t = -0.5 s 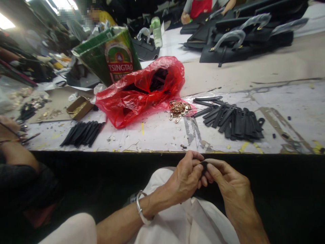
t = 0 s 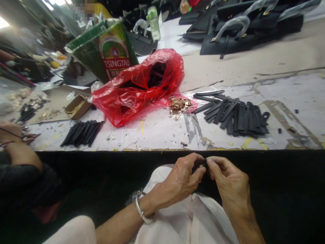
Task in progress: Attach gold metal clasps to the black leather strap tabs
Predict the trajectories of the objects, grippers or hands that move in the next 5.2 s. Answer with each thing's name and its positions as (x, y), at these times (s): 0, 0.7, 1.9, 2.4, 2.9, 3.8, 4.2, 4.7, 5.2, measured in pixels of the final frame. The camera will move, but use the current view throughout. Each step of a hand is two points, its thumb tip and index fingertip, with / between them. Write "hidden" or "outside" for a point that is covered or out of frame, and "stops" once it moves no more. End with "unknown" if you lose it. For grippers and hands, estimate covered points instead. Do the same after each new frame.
black leather strap tab: (201, 165) (203, 168) (201, 171) (202, 171) (206, 163) (202, 186) (202, 189) (208, 182) (208, 181)
left hand: (205, 169)/(206, 163) (210, 169)/(207, 166) (208, 158)/(204, 165) (206, 158)/(204, 164) (209, 155)/(204, 162) (209, 163)/(205, 164) (208, 166)/(206, 167) (212, 172)/(209, 181) (211, 175)/(207, 183)
right hand: (208, 159)/(207, 162) (210, 162)/(207, 162) (205, 162)/(206, 167) (207, 161)/(206, 167) (211, 161)/(206, 159) (207, 166)/(206, 162) (209, 166)/(206, 166) (213, 171)/(212, 180) (212, 172)/(211, 178)

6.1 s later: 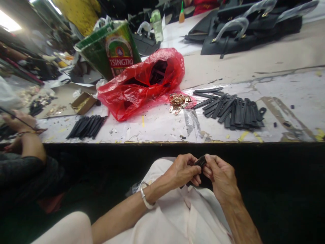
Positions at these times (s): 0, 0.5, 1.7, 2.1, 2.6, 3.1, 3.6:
black leather strap tab: (198, 165) (200, 167) (200, 168) (202, 163) (195, 173) (200, 166) (199, 166)
left hand: (206, 168)/(200, 167) (205, 170)/(202, 172) (208, 169)/(199, 168) (206, 164)/(199, 167) (203, 155)/(208, 171) (210, 163)/(203, 168) (205, 162)/(202, 168)

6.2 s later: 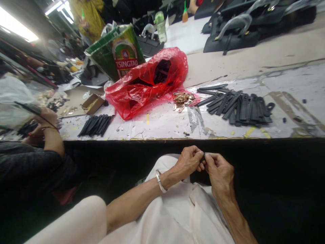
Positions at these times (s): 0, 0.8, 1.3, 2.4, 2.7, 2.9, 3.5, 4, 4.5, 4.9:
black leather strap tab: (203, 159) (200, 160) (200, 169) (182, 173) (180, 177) (176, 186) (182, 193) (184, 187) (185, 179) (184, 172)
left hand: (205, 151)/(204, 157) (203, 152)/(202, 156) (202, 151)/(201, 153) (180, 168)/(186, 165) (174, 178)/(180, 177) (171, 187)/(173, 188) (182, 192)/(178, 192) (184, 186)/(180, 188) (185, 175)/(182, 180) (181, 170)/(181, 173)
right hand: (206, 153)/(205, 156) (205, 152)/(204, 154) (202, 150)/(203, 150) (184, 171)/(183, 170) (182, 175)/(180, 177) (180, 184)/(178, 188) (184, 188)/(186, 194) (187, 183)/(187, 190) (188, 174)/(188, 181) (187, 168)/(186, 173)

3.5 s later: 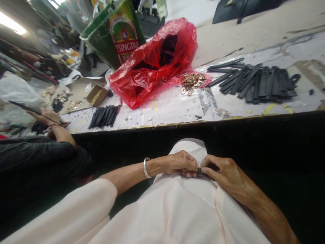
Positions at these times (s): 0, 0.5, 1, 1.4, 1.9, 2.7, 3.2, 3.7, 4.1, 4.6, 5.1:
black leather strap tab: (201, 172) (202, 167) (203, 159) (201, 153) (207, 148) (220, 147) (218, 141) (220, 146) (210, 140) (206, 137) (197, 145)
left hand: (201, 171)/(197, 172) (202, 166)/(198, 168) (204, 156)/(200, 161) (199, 152)/(198, 155) (201, 149)/(200, 147) (206, 146)/(207, 145) (213, 141)/(212, 141) (224, 144)/(219, 144) (216, 135)/(218, 145) (210, 136)/(211, 143) (208, 127)/(205, 133)
right hand: (203, 168)/(204, 174) (205, 164)/(206, 169) (206, 154)/(206, 161) (204, 149)/(203, 154) (208, 142)/(204, 148) (216, 142)/(212, 143) (218, 137)/(214, 138) (219, 129)/(223, 127) (217, 124)/(217, 125) (213, 121)/(215, 129) (207, 127)/(207, 134)

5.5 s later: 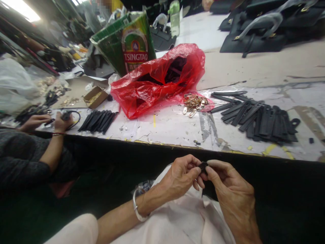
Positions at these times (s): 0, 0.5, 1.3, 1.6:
left hand: (210, 167)/(203, 169) (209, 168)/(204, 171) (202, 172)/(207, 173) (205, 171)/(202, 173)
right hand: (207, 166)/(208, 162) (207, 169)/(207, 168) (207, 170)/(207, 170) (206, 171)/(204, 169)

